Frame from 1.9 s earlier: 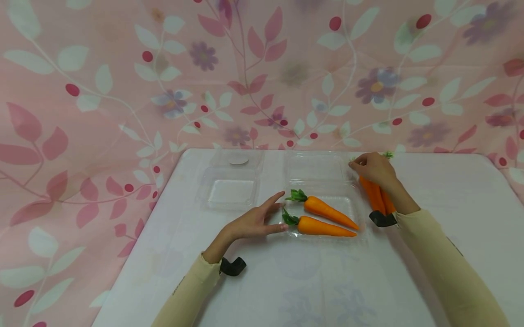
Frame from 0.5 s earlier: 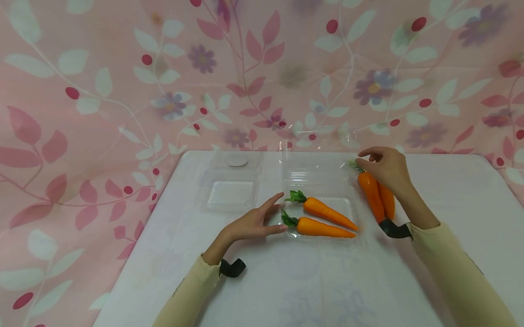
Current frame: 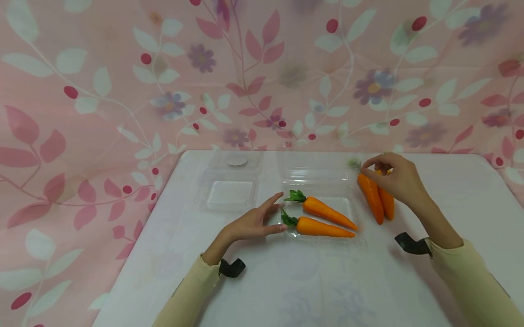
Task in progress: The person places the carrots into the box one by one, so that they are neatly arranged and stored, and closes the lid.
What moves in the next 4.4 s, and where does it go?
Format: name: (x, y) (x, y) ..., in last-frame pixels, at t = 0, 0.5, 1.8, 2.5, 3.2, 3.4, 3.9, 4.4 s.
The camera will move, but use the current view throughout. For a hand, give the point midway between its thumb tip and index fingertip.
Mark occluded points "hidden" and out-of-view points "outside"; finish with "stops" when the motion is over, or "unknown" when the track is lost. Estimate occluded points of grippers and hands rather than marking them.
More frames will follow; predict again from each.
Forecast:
clear plastic clamshell box: (321, 193) (322, 198) (323, 207) stops
right hand: (363, 171) (368, 186) (367, 206) (366, 208) (370, 208) (372, 214) (367, 233) (365, 239)

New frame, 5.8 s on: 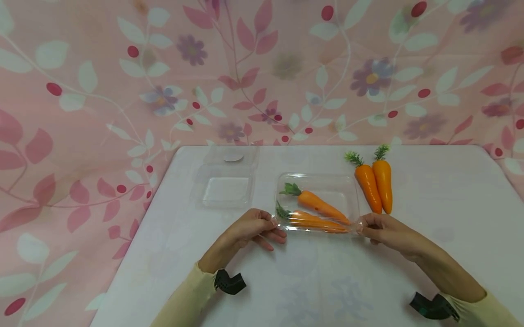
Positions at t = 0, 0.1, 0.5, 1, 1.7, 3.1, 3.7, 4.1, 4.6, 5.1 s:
clear plastic clamshell box: (317, 204) (317, 203) (316, 202) (316, 202) (314, 195) (305, 158) stops
left hand: (277, 229) (276, 230) (276, 227) (276, 228) (275, 217) (273, 218) (271, 219) (261, 218) (240, 223) (214, 217)
right hand: (357, 232) (357, 232) (359, 229) (360, 231) (355, 222) (337, 172) (336, 166) (345, 166) (359, 170) (366, 175)

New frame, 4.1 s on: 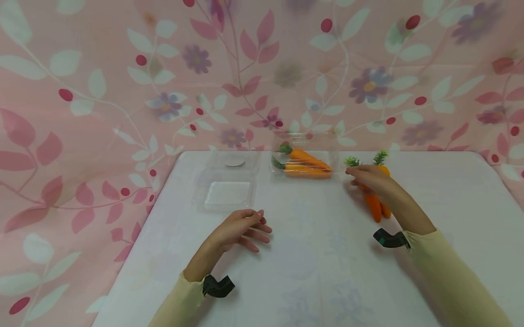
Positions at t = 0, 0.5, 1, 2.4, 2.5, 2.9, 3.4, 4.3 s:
clear plastic clamshell box with round sticker: (229, 183) (229, 183) (229, 183) (229, 183) (230, 182) (230, 183) (231, 193) (245, 221)
left hand: (262, 220) (241, 225) (216, 220) (191, 203) (191, 203) (194, 207) (193, 223) (196, 255)
right hand: (345, 171) (358, 174) (365, 179) (370, 187) (371, 187) (372, 189) (374, 190) (377, 190)

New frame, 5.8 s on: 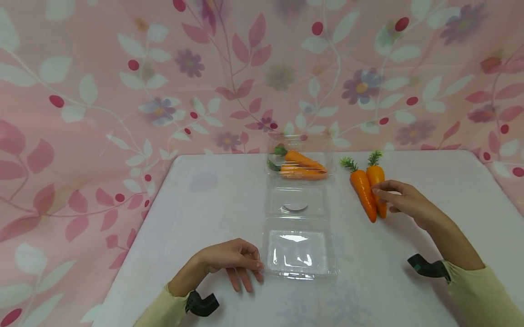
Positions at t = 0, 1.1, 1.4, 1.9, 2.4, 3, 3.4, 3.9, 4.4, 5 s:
light orange toy carrot: (377, 187) (377, 187) (377, 187) (377, 187) (377, 187) (378, 188) (377, 188) (379, 188) (380, 186) (365, 198)
left hand: (256, 272) (265, 228) (268, 231) (271, 237) stops
right hand: (373, 191) (374, 192) (375, 193) (379, 191) (384, 184) (381, 183) (381, 188) (384, 187) (385, 184) (366, 197)

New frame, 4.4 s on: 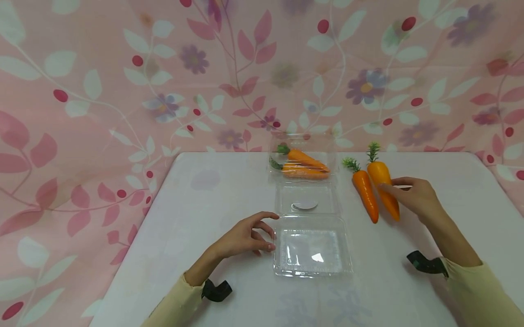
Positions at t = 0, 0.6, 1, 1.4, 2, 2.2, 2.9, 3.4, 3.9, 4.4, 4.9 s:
light orange toy carrot: (383, 187) (368, 199) (356, 207) (344, 214) (327, 226) (320, 229) (310, 239) (308, 249) stops
right hand: (388, 185) (369, 198) (357, 205) (343, 214) (326, 227) (319, 231) (306, 242) (304, 253) (303, 253) (309, 239) (332, 216)

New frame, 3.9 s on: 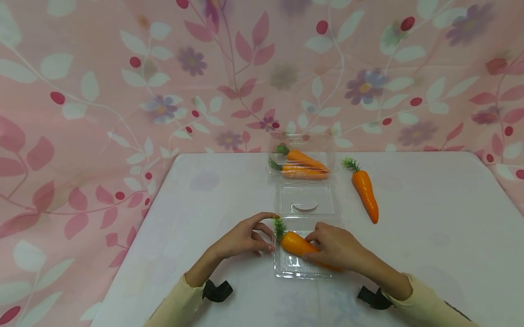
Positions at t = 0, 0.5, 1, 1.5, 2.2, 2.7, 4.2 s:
dark orange toy carrot: (365, 193) (365, 193) (365, 193) (365, 193) (365, 194) (365, 194) (353, 203)
right hand: (303, 254) (309, 241) (332, 217) (350, 201) (365, 191) (366, 196) (354, 206)

